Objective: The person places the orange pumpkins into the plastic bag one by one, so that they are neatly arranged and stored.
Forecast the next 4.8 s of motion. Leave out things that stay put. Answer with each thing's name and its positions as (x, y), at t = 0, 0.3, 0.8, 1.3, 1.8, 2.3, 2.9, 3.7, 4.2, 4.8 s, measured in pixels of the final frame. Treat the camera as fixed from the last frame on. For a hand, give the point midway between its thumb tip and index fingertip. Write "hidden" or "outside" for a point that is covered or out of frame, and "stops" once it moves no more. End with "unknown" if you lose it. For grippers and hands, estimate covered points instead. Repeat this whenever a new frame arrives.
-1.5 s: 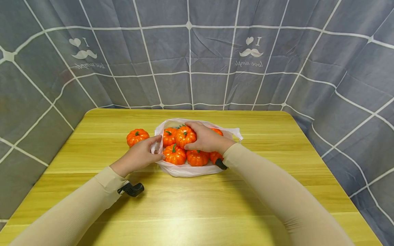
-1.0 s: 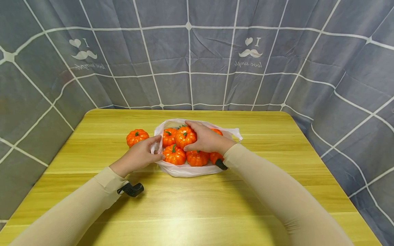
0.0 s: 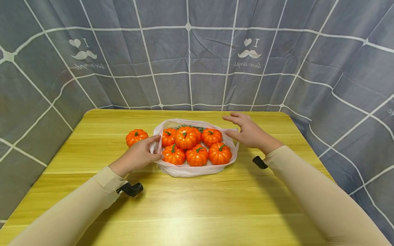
left hand: (159, 146) (159, 146) (159, 146) (158, 144) (151, 136) (136, 130) (139, 136) (140, 138) unknown
right hand: (223, 125) (226, 132) (226, 134) (228, 133) (229, 132) stops

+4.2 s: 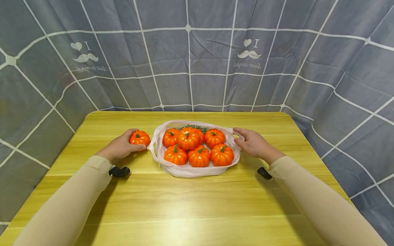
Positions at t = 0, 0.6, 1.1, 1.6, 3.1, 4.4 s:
small orange pumpkin: hidden hidden (140, 139) (138, 124) (217, 135) (217, 140)

